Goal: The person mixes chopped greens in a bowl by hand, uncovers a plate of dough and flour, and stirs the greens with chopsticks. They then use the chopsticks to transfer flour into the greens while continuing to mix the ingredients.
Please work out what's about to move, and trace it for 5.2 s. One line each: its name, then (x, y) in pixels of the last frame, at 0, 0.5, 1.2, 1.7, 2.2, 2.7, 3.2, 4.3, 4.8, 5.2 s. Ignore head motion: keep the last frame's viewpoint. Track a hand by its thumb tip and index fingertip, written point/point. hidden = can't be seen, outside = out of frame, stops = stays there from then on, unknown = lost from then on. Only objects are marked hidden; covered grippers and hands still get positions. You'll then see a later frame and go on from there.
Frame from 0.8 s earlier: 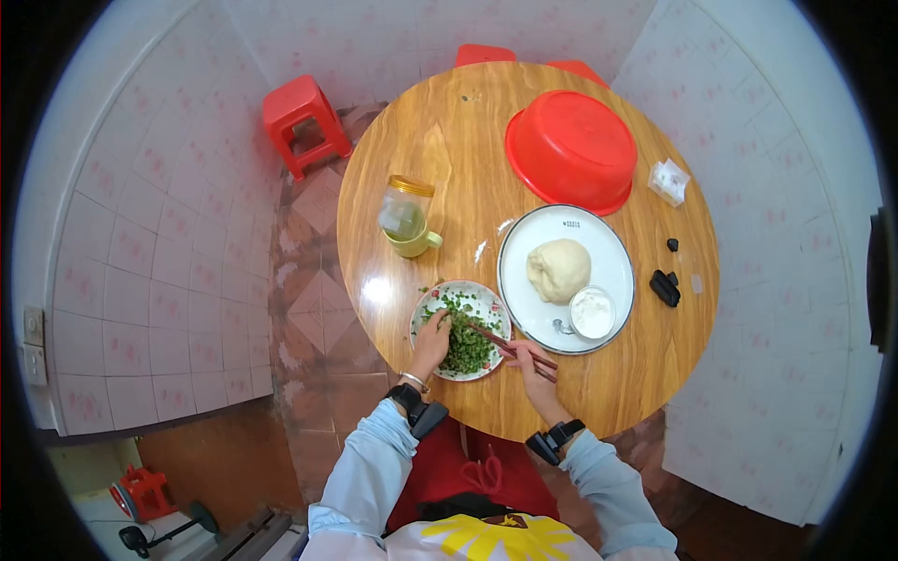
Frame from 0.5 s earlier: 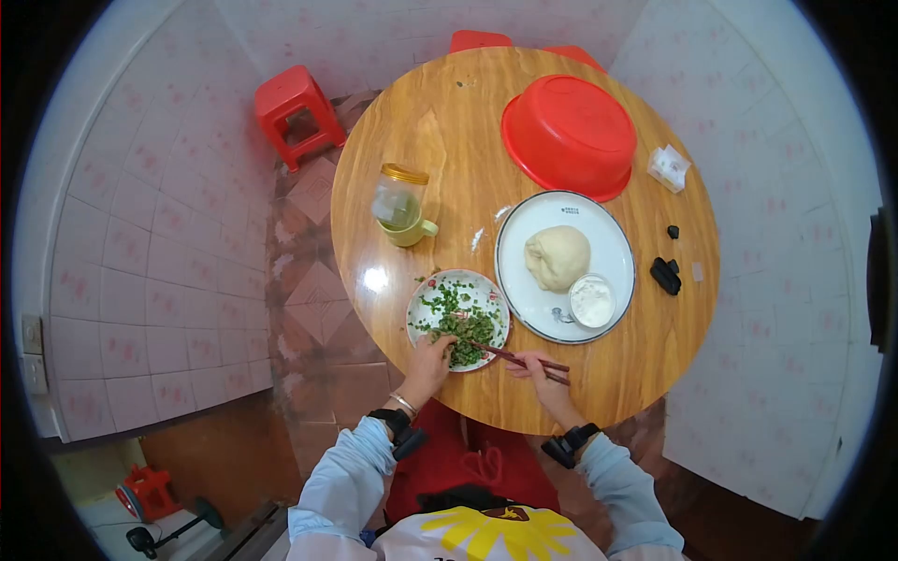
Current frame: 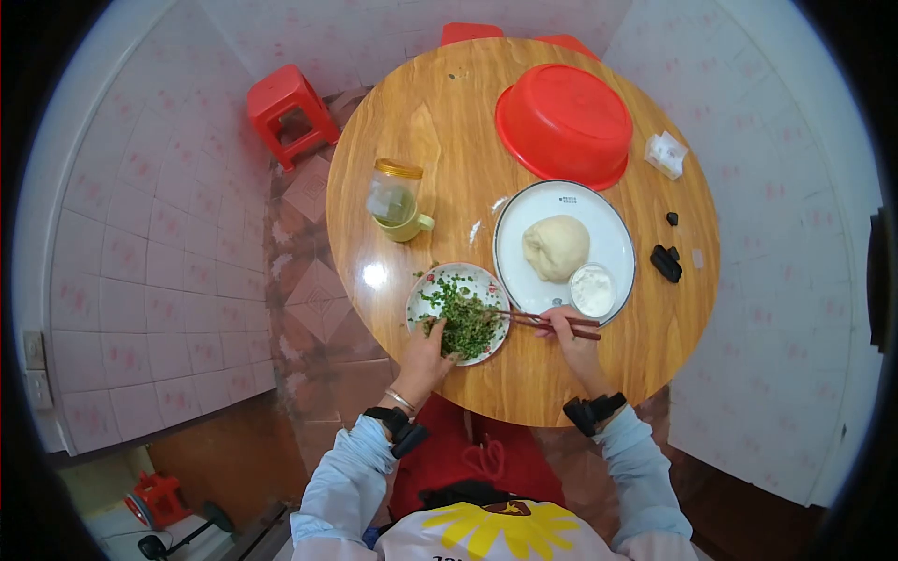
dark red chopsticks: (551, 324) (538, 331) (551, 328) (497, 332) (515, 375) (524, 329) (517, 318) (511, 347) (544, 356) (528, 349)
chopped greens: (463, 323) (461, 321) (467, 302) (457, 306) (459, 314) stops
left hand: (453, 352)/(444, 317) (454, 339)/(438, 312) (448, 319)/(447, 295) (425, 312)/(421, 296) (424, 317)/(421, 303) (430, 315)/(427, 302) (428, 314)/(426, 300) (425, 325)/(422, 306) (432, 325)/(430, 310) (437, 321)/(438, 313)
right hand: (555, 315)/(544, 318) (546, 314)/(534, 325) (560, 313)/(547, 318) (492, 329)/(490, 320) (509, 389)/(502, 380) (532, 334)/(525, 326) (511, 318)/(509, 311) (510, 344)/(506, 338) (544, 362)/(542, 357) (532, 337)/(518, 340)

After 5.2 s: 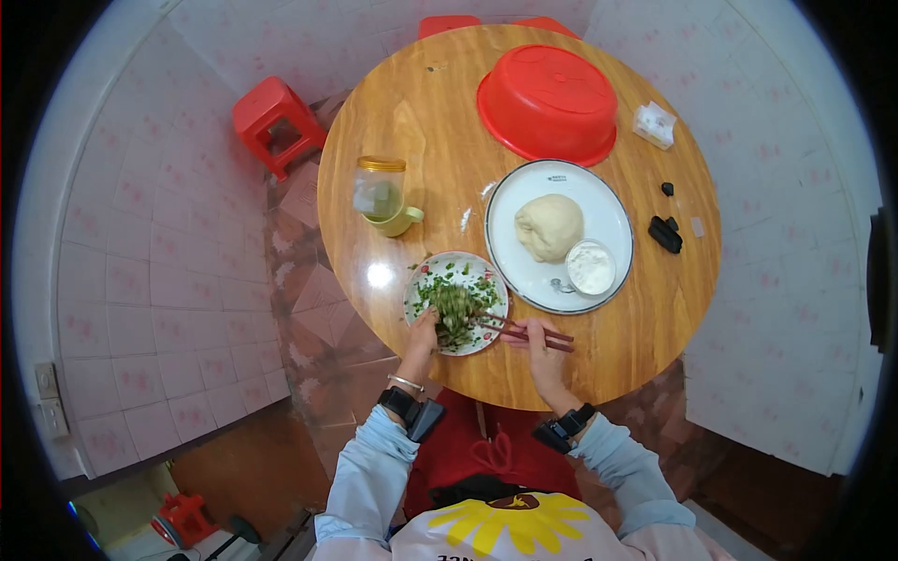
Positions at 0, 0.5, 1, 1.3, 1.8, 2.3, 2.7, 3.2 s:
dark red chopsticks: (526, 332) (525, 335) (513, 351) (529, 344) (511, 341) (532, 336) (524, 353) (557, 328)
left hand: (435, 312)/(436, 304) (420, 307)/(419, 294) (447, 329)/(448, 313) (445, 327)/(448, 309) (430, 325)/(430, 309) (430, 322)/(429, 305) (439, 335)/(446, 325) (443, 323)/(441, 307)
right hand: (529, 319)/(516, 324) (521, 332)/(519, 329) (512, 357)/(512, 350) (525, 345)/(524, 340) (517, 336)/(505, 337) (529, 331)/(526, 329) (523, 357)/(523, 353) (575, 317)/(557, 322)

